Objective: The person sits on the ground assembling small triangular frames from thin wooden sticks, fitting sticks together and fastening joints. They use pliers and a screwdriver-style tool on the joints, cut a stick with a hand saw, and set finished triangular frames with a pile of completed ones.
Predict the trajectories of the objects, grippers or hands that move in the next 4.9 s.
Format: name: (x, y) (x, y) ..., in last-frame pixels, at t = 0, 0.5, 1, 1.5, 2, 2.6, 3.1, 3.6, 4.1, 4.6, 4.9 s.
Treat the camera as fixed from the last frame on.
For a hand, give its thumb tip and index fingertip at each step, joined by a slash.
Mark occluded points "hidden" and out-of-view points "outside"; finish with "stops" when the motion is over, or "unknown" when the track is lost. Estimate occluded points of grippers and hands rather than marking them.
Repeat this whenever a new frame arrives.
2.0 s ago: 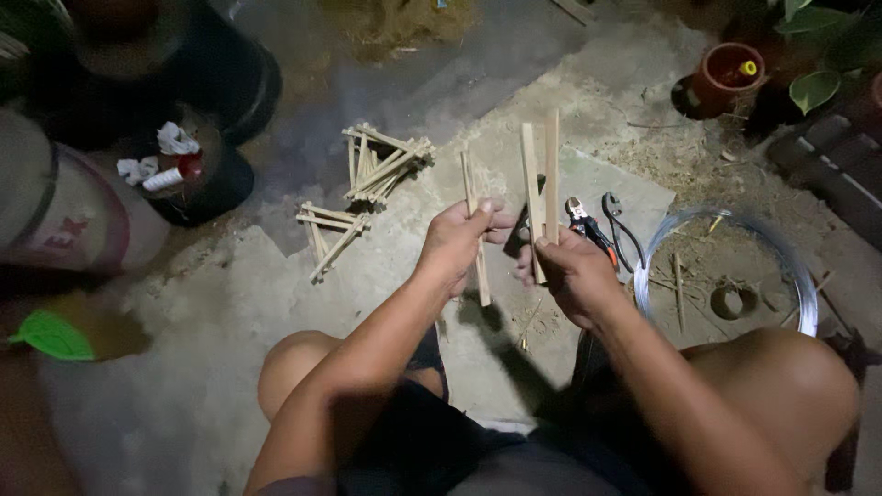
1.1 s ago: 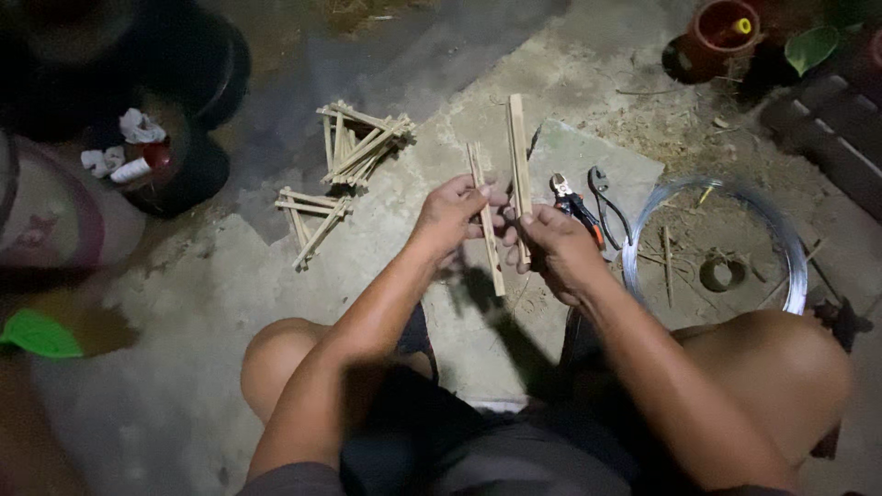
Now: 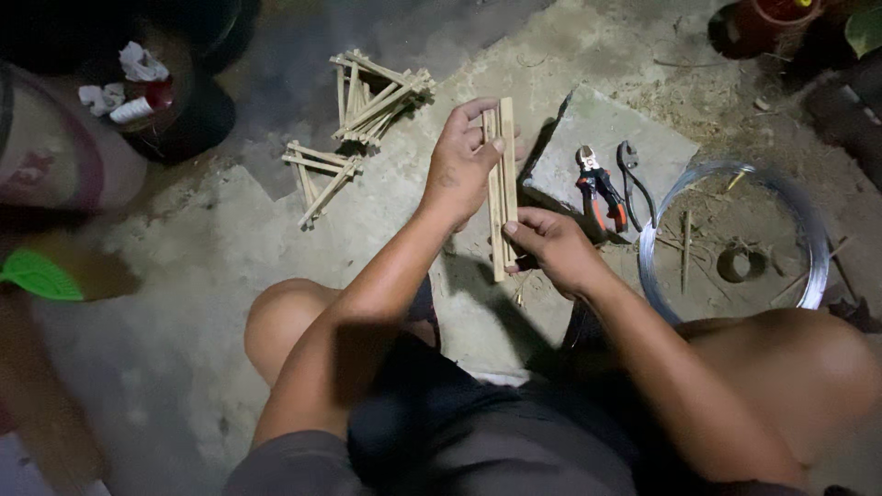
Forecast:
long thin wooden stick: (493, 196) (490, 193) (463, 187) (448, 183) (457, 162) (502, 232) (531, 237) (514, 239) (482, 181) stops
thin wooden stick: (509, 179) (505, 180) (473, 176) (456, 172) (464, 156) (508, 231) (536, 235) (518, 237) (484, 185) stops
thin wooden stick: (511, 187) (510, 191) (567, 145) (562, 168) stops
left hand: (502, 141)/(494, 97) (492, 131)/(488, 91) (451, 127)/(442, 92) (422, 124)/(408, 96) (418, 115)/(395, 85) (490, 238)/(518, 229) (518, 245)/(541, 227) (541, 224)/(556, 206) (469, 131)/(483, 123) (465, 128)/(487, 131) (462, 129)/(485, 144)
right hand: (506, 225)/(493, 221) (510, 219)/(500, 220) (555, 167)/(544, 175) (559, 175)/(568, 181) (513, 212)/(508, 228) (516, 246)/(521, 251) (551, 233)/(536, 243) (570, 194)/(580, 180) (483, 287)/(492, 246) (483, 285)/(492, 253) (483, 284)/(492, 257)

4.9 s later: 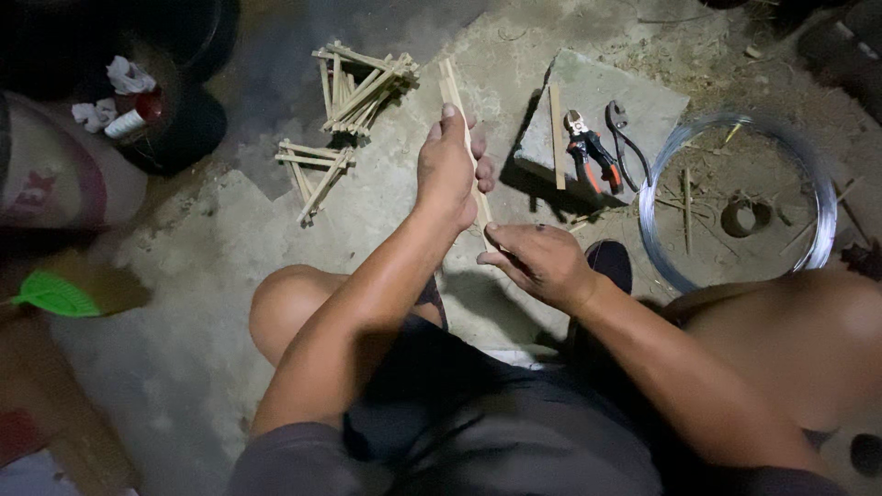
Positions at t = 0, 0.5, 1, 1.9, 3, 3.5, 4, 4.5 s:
long thin wooden stick: (467, 157) (470, 157) (420, 149) (406, 177) (505, 179) (551, 159) (588, 132) (566, 142)
thin wooden stick: (470, 160) (472, 160) (424, 150) (407, 182) (503, 181) (550, 162) (583, 133) (561, 143)
hand saw with gray handle: hidden hidden hidden (707, 330) (850, 414) (867, 334) (700, 170) (646, 179)
left hand: (448, 107)/(473, 120) (450, 112)/(477, 128) (393, 115)/(429, 127) (411, 146)/(416, 172) (517, 171)/(502, 194) (570, 156)/(557, 161) (631, 121)/(619, 120) (608, 138)/(608, 134)
right hand: (483, 260)/(490, 231) (479, 265)/(488, 234) (435, 264)/(438, 241) (630, 343)/(674, 353) (843, 465)/(862, 489) (859, 454)/outside (694, 246)/(705, 234) (650, 248)/(662, 231)

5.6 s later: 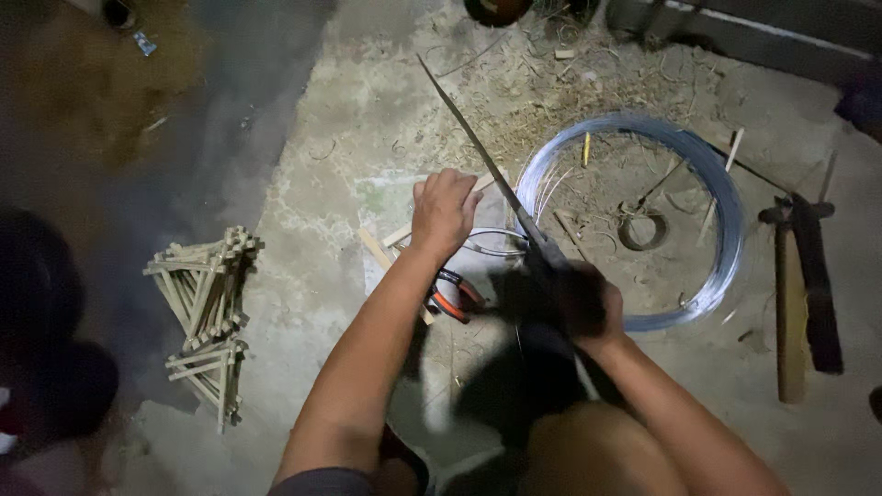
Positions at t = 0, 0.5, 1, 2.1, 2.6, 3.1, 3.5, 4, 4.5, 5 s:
hand saw with gray handle: (521, 214) (501, 238) (514, 214) (513, 222) (537, 186) (540, 208) (534, 198) (524, 200) (519, 208) (531, 224)
right hand: (550, 280)/(552, 254) (500, 311)/(497, 299) (537, 289)/(536, 268) (550, 306)/(550, 274) (573, 283)/(578, 261) (575, 281)/(581, 260) (573, 285)/(580, 264) (567, 287)/(570, 269) (566, 296)/(565, 277) (571, 306)/(571, 284)

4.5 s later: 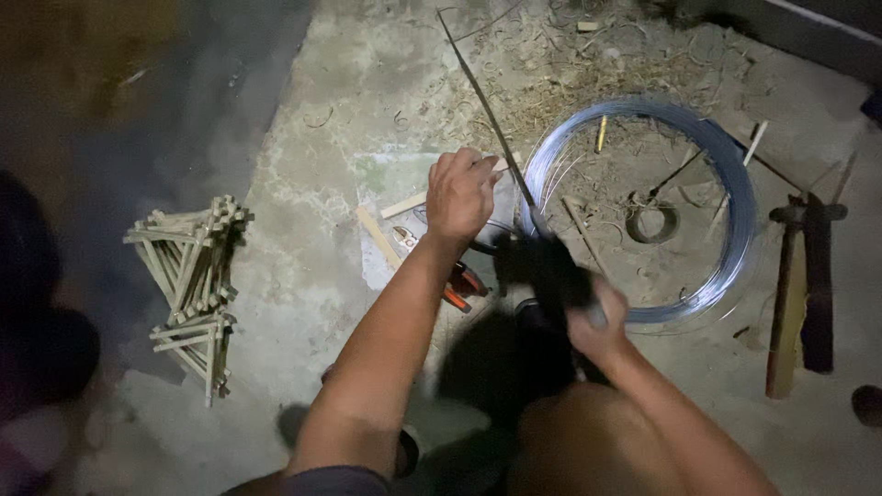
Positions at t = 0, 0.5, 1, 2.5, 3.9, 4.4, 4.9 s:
hand saw with gray handle: (524, 190) (535, 209) (538, 219) (529, 187) (533, 202) stops
right hand: (566, 284)/(566, 265) (570, 294)/(571, 272) (563, 300)/(569, 283) (555, 268)/(565, 246) (566, 288)/(570, 272) (584, 282)/(585, 286) (580, 289)/(581, 286)

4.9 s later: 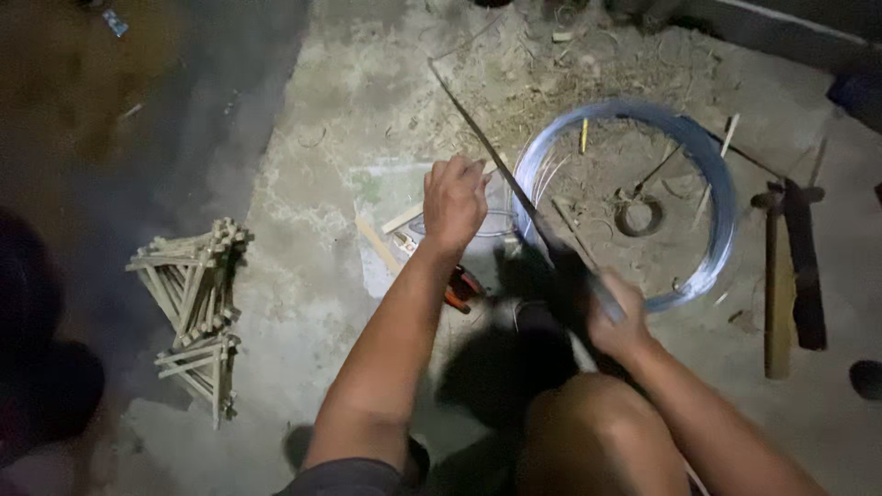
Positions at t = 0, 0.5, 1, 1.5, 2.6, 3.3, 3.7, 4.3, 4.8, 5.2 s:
long thin wooden stick: (442, 194) (443, 195) (442, 196) (435, 191) (480, 247) (505, 243) (536, 238) (530, 228) (377, 275) (377, 279)
thin wooden stick: (438, 197) (439, 197) (437, 198) (435, 194) (508, 266) (535, 264) (560, 262) (476, 263) (403, 264) (393, 263)
hand saw with gray handle: (528, 204) (527, 205) (511, 181) (607, 179) (765, 269) (781, 325) (822, 348) stops
gray metal pliers: (477, 223) (477, 223) (477, 223) (477, 223) (477, 223) (477, 223) (477, 223) (477, 223) (477, 223) (450, 228)
left hand: (487, 174)/(489, 156) (488, 175)/(486, 160) (489, 179)/(490, 163) (472, 177)/(474, 155) (489, 206)/(486, 210) (527, 227)/(525, 222) (548, 206)/(547, 200) (559, 207)/(548, 197) (369, 226)/(371, 213) (392, 231)/(404, 248)
right hand: (577, 287)/(577, 284) (585, 286)/(585, 284) (543, 254)/(545, 253) (603, 275)/(622, 269) (685, 339)/(689, 320) (701, 375)/(720, 355) (617, 306)/(620, 295) (543, 274)/(541, 265) (406, 264)/(420, 244) (473, 209)/(476, 170)

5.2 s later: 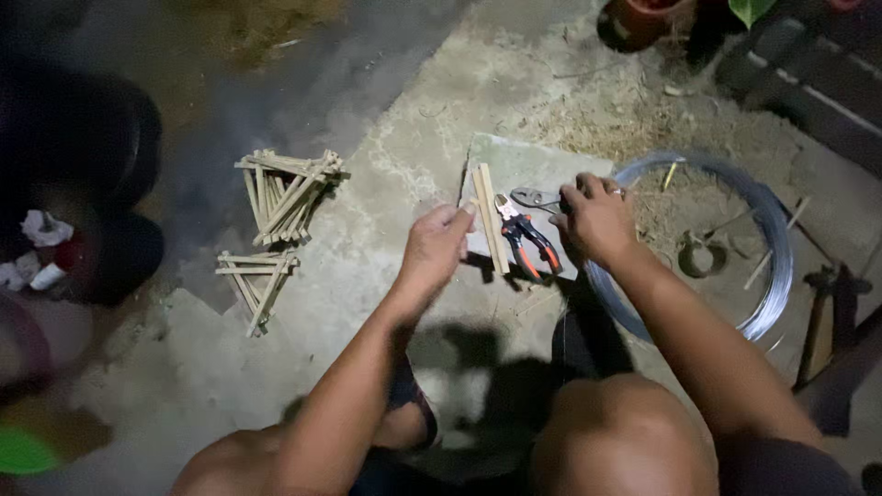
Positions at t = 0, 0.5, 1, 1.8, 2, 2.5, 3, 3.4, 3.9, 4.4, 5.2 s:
long thin wooden stick: (438, 251) (448, 223) (418, 243) (416, 263) (410, 268) (412, 266) (432, 267) (412, 267) (400, 271) (400, 283) (355, 294)
gray metal pliers: (549, 204) (591, 197) outside (498, 291) (483, 302) (500, 260) (489, 287) (487, 298) (533, 262) (561, 236) (547, 228)
left hand: (468, 212)/(470, 232) (476, 204)/(483, 191) (490, 224)/(491, 200) (470, 231)/(479, 216) (469, 232)/(480, 217) (471, 224)/(466, 233) (480, 228)/(475, 236) (456, 223)/(469, 205) (420, 209)/(430, 196) (401, 223)/(401, 188) (343, 234)/(370, 230)
right hand: (544, 216)/(557, 183) (587, 176)/(596, 167) (841, 115)/outside (547, 264)/(525, 204) (543, 266)/(520, 205) (521, 251)/(522, 241) (508, 262)/(524, 246) (495, 267)/(501, 271) (539, 258)/(545, 248) (577, 207)/(584, 204) (587, 324)/(575, 309)

